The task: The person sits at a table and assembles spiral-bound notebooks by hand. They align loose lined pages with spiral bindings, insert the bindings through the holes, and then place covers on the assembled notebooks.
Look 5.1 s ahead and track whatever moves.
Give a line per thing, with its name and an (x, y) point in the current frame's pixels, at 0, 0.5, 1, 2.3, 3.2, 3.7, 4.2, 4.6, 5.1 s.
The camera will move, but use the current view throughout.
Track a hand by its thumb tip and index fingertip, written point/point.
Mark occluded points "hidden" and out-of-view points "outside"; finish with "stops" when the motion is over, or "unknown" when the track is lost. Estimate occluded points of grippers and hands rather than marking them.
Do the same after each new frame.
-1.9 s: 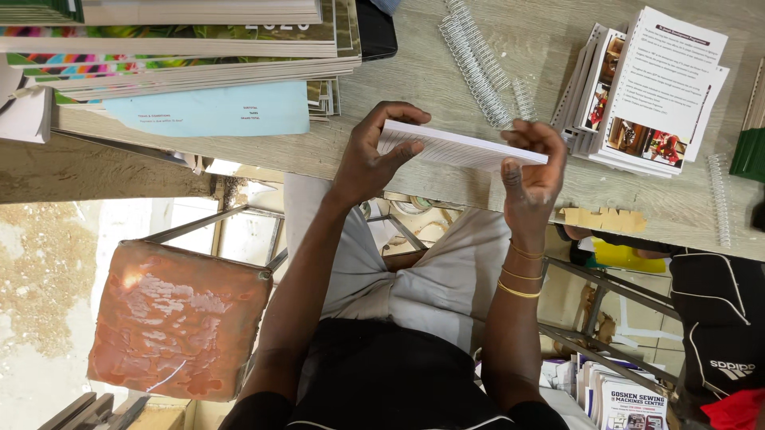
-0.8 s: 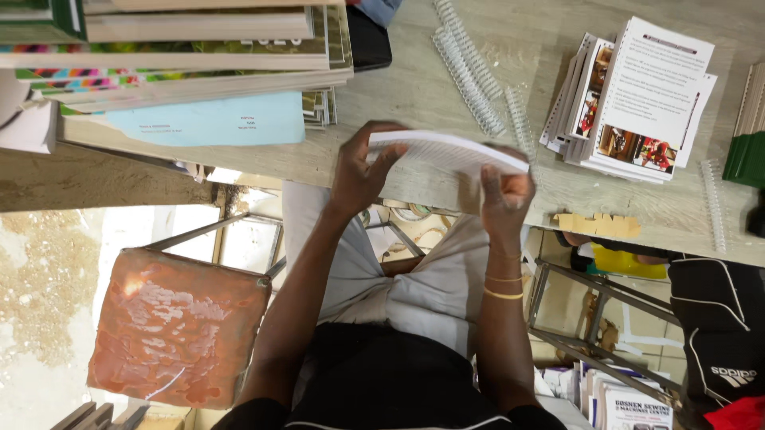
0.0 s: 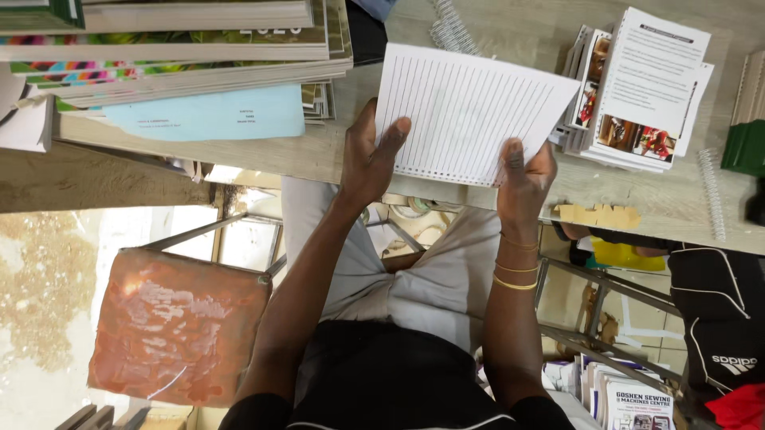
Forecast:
stack of lined punched pages: (464, 117) (457, 142) (455, 138) (490, 108) (423, 168) (428, 165) stops
white wire spiral binding: (520, 106) (520, 106) (520, 106) (520, 106) (520, 106) (533, 125) (421, 224) (406, 229) (427, 218)
left hand: (405, 116)/(410, 113) (417, 135)/(411, 113) (417, 129)/(414, 122) (429, 105)/(432, 102) (369, 202)/(375, 199) (379, 199)/(386, 195) (380, 201)/(386, 200) (382, 200)/(387, 199) (393, 206)/(392, 195)
right hand: (519, 141)/(511, 133) (500, 151)/(508, 132) (464, 175)/(549, 131) (555, 130)/(549, 115) (481, 160)/(481, 155) (539, 155)/(528, 168) (408, 221)/(404, 214) (399, 211)/(400, 204) (412, 234)/(415, 232)

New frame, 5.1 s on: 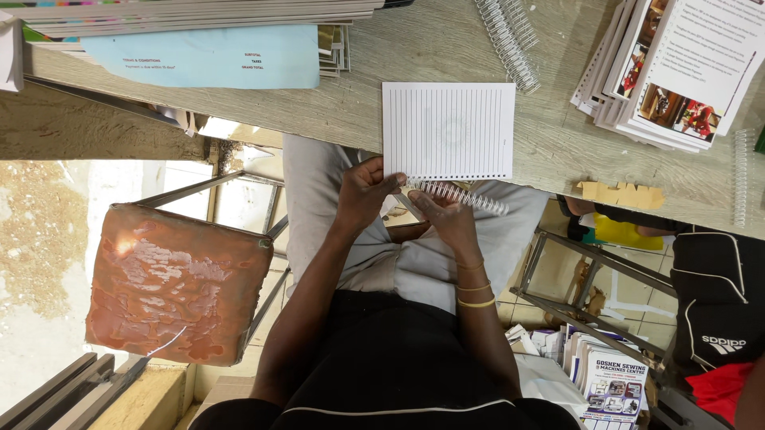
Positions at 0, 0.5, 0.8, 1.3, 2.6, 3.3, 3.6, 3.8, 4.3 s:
white wire spiral binding: (454, 195) (455, 186) (456, 186) (455, 189) (439, 184) (430, 187) (432, 186) (430, 183) (424, 180)
left hand: (405, 175)/(403, 163) (404, 177)/(403, 166) (406, 178)/(402, 167) (405, 177)/(401, 171) (416, 177)/(412, 178) (441, 174)/(433, 192) (439, 174)/(431, 190) (445, 185)/(437, 197) (463, 178)/(451, 194)
right hand: (421, 206)/(425, 203) (415, 184)/(412, 195) (414, 182)/(419, 200) (412, 179)/(412, 198) (439, 175)/(436, 183) (441, 182)/(439, 184) (453, 177)/(451, 186) (453, 180)/(450, 184) (469, 174)/(465, 182)

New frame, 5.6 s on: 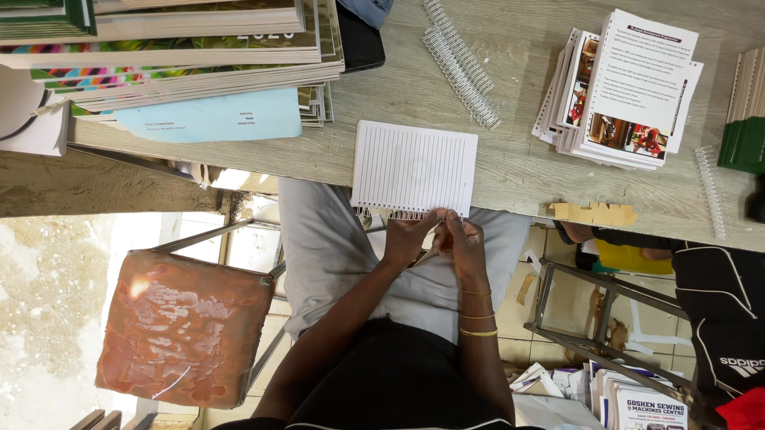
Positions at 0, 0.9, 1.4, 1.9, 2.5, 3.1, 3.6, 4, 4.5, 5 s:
stack of lined punched pages: (415, 168) (415, 169) (413, 175) (416, 174) (421, 175) (418, 174) (437, 152) (418, 146) (420, 135) (466, 139)
white wire spiral binding: (406, 214) (415, 213) (417, 217) (422, 217) (426, 217) (417, 221) (515, 143) (495, 149) (498, 147) (433, 201)
left hand: (437, 211)/(418, 243) (391, 194)/(383, 204) (385, 216)/(373, 202) (389, 219)/(377, 197) (390, 210)/(379, 200) (388, 205)/(388, 222) (381, 160)/(393, 164) (365, 154)/(372, 162) (370, 148)/(381, 151) (350, 173)/(354, 163)
right hand: (451, 212)/(437, 219) (452, 207)/(450, 217) (457, 206)/(456, 219) (418, 217)/(425, 232) (423, 212)/(424, 233) (405, 245)/(421, 224) (504, 155)/(490, 161) (512, 143)/(498, 179) (513, 133)/(502, 170) (431, 194)/(433, 173)

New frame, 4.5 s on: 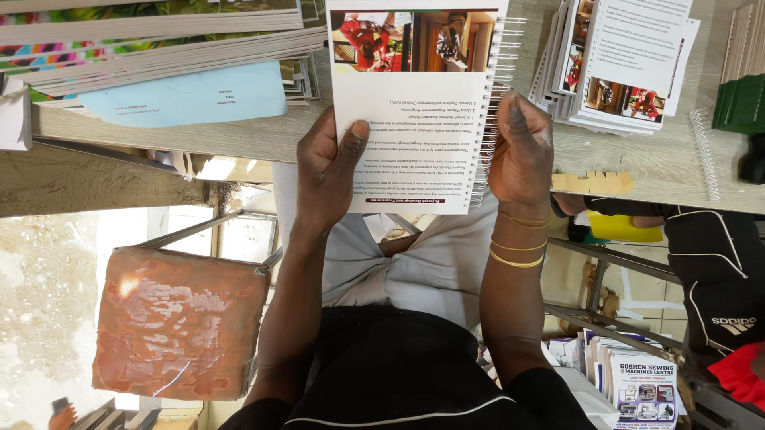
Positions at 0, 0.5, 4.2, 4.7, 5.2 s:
stack of lined punched pages: (412, 105) (458, 109) (408, 130) stops
white wire spiral binding: (495, 113) (427, 176) stops
green and white notebook cover: hidden hidden (142, 21) (472, 98) (456, 105)
left hand: (362, 119)/(373, 122) (341, 148)/(345, 138) outside (386, 137)/(361, 97) (427, 107)/(410, 76)
right hand: (511, 96)/(501, 136) (427, 167)/(428, 145) (482, 66)/(501, 6) (481, 195)/(484, 163) (482, 120)/(485, 92)

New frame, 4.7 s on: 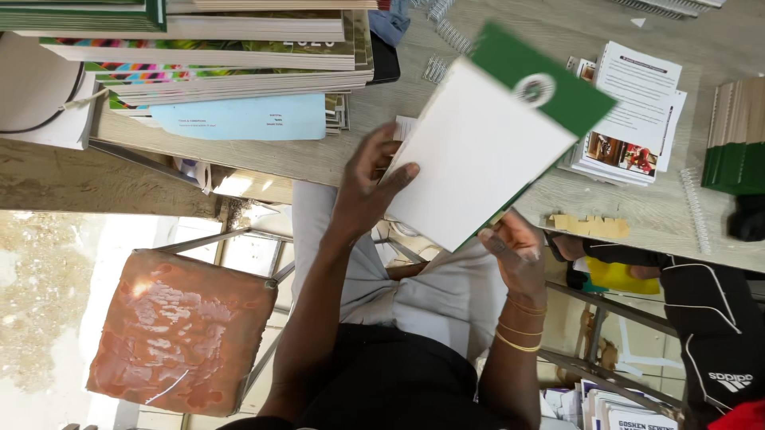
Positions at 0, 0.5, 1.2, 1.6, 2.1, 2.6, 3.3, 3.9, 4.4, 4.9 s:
stack of lined punched pages: (404, 129) (404, 129) (404, 129) (446, 166) (414, 179) (420, 176) (420, 176) (422, 174) (454, 150) (515, 172)
white wire spiral binding: (442, 209) (442, 209) (442, 209) (457, 210) (458, 189) (464, 188) (463, 186) (466, 185) (502, 175) (538, 205)
green and white notebook cover: (490, 141) (477, 145) (563, 148) (577, 159) (549, 192) (531, 201) (511, 192) (504, 196) (518, 180) (466, 137)
left hand: (415, 167)/(394, 131) (453, 144)/(440, 117) (397, 195)/(381, 186) (423, 203)/(420, 217) (439, 236)/(432, 229) (450, 231)/(432, 219) (449, 231)/(433, 220) (448, 223)/(440, 215) (461, 227)/(453, 200) (495, 235)/(473, 218)
right hand: (491, 229)/(495, 200) (499, 160)/(502, 137) (525, 183)/(542, 169) (548, 195)/(574, 179) (552, 228)/(559, 214) (540, 232)/(541, 218) (526, 215)/(526, 213) (524, 221)/(521, 215) (517, 220)/(507, 210) (501, 228)/(503, 210)

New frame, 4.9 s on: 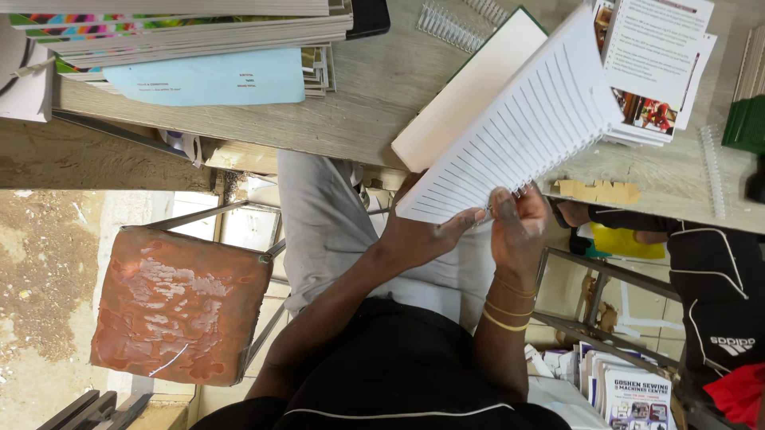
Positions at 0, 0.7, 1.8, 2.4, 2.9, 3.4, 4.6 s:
stack of lined punched pages: (520, 134) (426, 151) (427, 153) (490, 149) hidden hidden hidden
white wire spiral binding: (544, 171) (445, 196) (437, 200) (502, 211) hidden hidden hidden
green and white notebook cover: (466, 96) (420, 109) (422, 108) (483, 99) hidden hidden hidden
stack of punched pages with printed top sheet: (655, 57) (655, 57) (655, 57) (655, 57) (655, 57) (655, 57) (667, 44)
left hand: (496, 206)/(472, 187) (389, 191)/(389, 187) (403, 199)/(389, 174) (411, 202)/(409, 194) (421, 129)/(425, 131) stops
right hand: (503, 196)/(506, 177) (439, 202)/(442, 204) (475, 186)/(473, 198) (501, 198)/(512, 217) outside outside (697, 80)/(686, 102)

